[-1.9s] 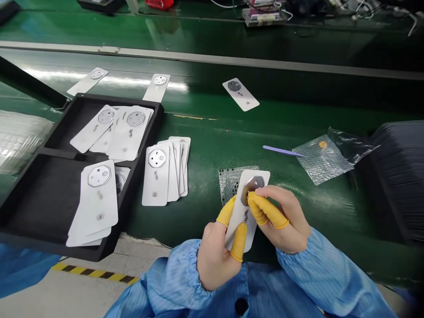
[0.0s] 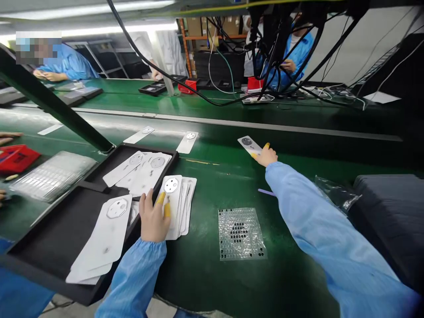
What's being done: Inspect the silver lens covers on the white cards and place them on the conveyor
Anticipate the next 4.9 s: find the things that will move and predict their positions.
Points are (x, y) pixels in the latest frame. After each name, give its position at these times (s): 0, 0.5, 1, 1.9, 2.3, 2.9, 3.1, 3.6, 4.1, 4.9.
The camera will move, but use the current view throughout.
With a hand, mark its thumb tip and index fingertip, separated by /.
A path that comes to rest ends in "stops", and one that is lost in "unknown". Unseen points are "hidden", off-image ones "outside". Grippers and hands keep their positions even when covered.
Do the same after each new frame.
white card with silver lens cover: (252, 148) (219, 174) (205, 232) (237, 246) (210, 235) (235, 240) (237, 240) (238, 238) (237, 240) (192, 237)
clear film sheet with black dots: (241, 233) (241, 233) (244, 224) (238, 222) (237, 223) (237, 223) (237, 223) (237, 223) (237, 223) (243, 227)
left hand: (167, 208)/(167, 206) (207, 207)/(183, 186) (201, 228)/(205, 224) (238, 248)/(239, 242) (211, 250)/(185, 218) (244, 276)/(232, 239) (244, 276)/(232, 238) (246, 276)/(242, 241) (244, 254)/(240, 235) (194, 225)/(180, 204)
right hand: (254, 152)/(262, 146) (232, 183)/(230, 179) (252, 237)/(247, 227) (246, 242)/(242, 237) (256, 239)/(253, 234) (249, 266)/(243, 248) (246, 272)/(243, 247) (246, 268)/(245, 240) (250, 251)/(254, 223) (249, 242)/(243, 232)

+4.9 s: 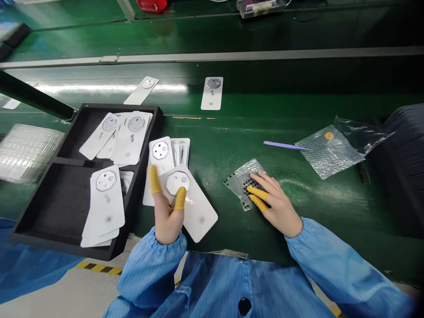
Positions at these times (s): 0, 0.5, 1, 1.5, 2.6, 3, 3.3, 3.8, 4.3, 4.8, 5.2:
white card with silver lens cover: (189, 202) (240, 226) (241, 228) (206, 210) (251, 220) (249, 219) (259, 222) (253, 228) (250, 229) (170, 183) (159, 173)
white card with silver lens cover: (212, 93) (212, 93) (212, 93) (212, 93) (212, 93) (212, 93) (212, 93) (212, 93) (212, 93) (212, 93) (260, 91)
clear film sheet with black dots: (247, 184) (239, 192) (244, 190) (233, 179) stops
left hand: (191, 189)/(172, 169) (245, 203)/(245, 197) (248, 202)/(251, 198) (203, 202)/(169, 176) (254, 238)/(253, 198) (257, 233)/(254, 217) (259, 227)/(254, 197) (250, 217)/(250, 223) (245, 214)/(251, 223) (172, 167)/(162, 156) (152, 167)/(139, 154)
right hand: (254, 196)/(247, 188) (254, 205)/(248, 195) (251, 207)/(242, 200) (253, 194)/(248, 190) (255, 234)/(247, 216) (256, 226)/(244, 204) (270, 200)/(279, 175) (267, 214)/(279, 196) (261, 212)/(267, 194) (246, 132)/(247, 114) (254, 112)/(255, 104)

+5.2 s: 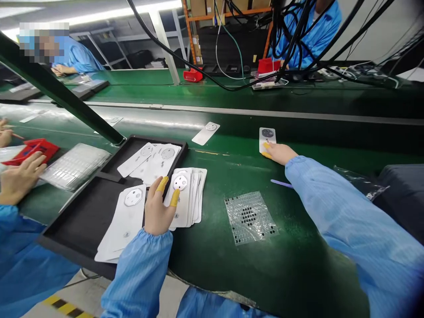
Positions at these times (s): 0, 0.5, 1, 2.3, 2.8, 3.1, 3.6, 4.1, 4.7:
white card with silver lens cover: (268, 141) (223, 210) (224, 238) (225, 227) (245, 229) (245, 225) (251, 221) (253, 223) (213, 223)
clear film sheet with black dots: (250, 217) (250, 217) (259, 211) (263, 237) (268, 217) (268, 217) (268, 217) (268, 217) (263, 227)
left hand: (177, 190)/(169, 178) (222, 204)/(200, 183) (229, 224)/(229, 224) (229, 230)/(221, 207) (252, 250)/(238, 215) (250, 251)/(237, 214) (252, 253)/(250, 218) (251, 238)/(234, 207) (211, 218)/(195, 196)
right hand: (262, 154)/(263, 148) (240, 238)/(235, 223) (270, 233)/(264, 222) (252, 226)/(248, 222) unknown

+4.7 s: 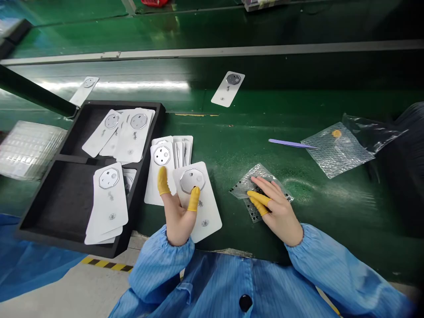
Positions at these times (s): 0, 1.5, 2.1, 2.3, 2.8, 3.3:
white card with silver lens cover: (197, 201) (221, 212) (247, 213) (248, 213) (248, 213) (248, 209)
clear film sheet with black dots: (260, 191) (264, 194) (268, 181) stops
left hand: (200, 190)/(178, 169) (225, 204)/(219, 181) (246, 220)/(245, 198) (249, 222)/(248, 202) (251, 221)/(250, 197) (251, 220)/(251, 204)
right hand: (256, 200)/(248, 193) (248, 191)/(243, 189) (266, 227)/(247, 213) (267, 227)/(247, 212) (256, 227)/(246, 211) (258, 226)/(248, 207)

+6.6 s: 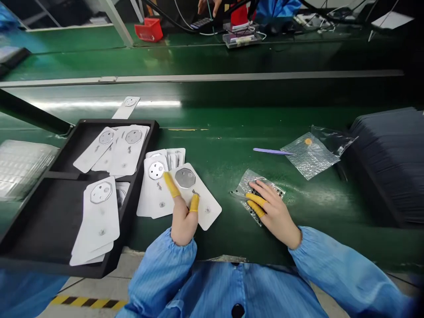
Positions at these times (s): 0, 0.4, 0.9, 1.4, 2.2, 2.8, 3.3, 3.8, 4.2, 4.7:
white card with silver lens cover: hidden (236, 222) (240, 221) (215, 217) (238, 220) (241, 222) (222, 207) (239, 222) (243, 222) hidden
right hand: (253, 202)/(247, 192) (264, 209)/(255, 198) (250, 211)/(243, 206) (254, 198)/(251, 195) (251, 234)/(240, 213) (248, 236)/(242, 209) (244, 220)/(241, 200) (254, 218)/(247, 207) (251, 207)/(245, 203) (252, 199)/(249, 198)

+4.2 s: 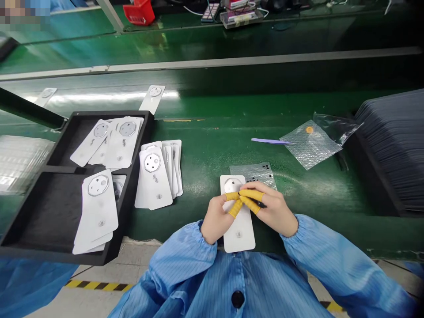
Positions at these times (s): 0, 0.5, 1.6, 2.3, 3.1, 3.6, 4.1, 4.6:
white card with silver lens cover: (237, 213) hidden (239, 203) (239, 204) (243, 205) (244, 214) (241, 224) (158, 200)
right hand: (246, 197)/(240, 194) (248, 190)/(244, 189) (243, 231)/(239, 204) (239, 236)/(238, 202) (241, 237)/(245, 201) (253, 213)/(262, 180) (249, 212)/(247, 199) (251, 201)/(248, 181)

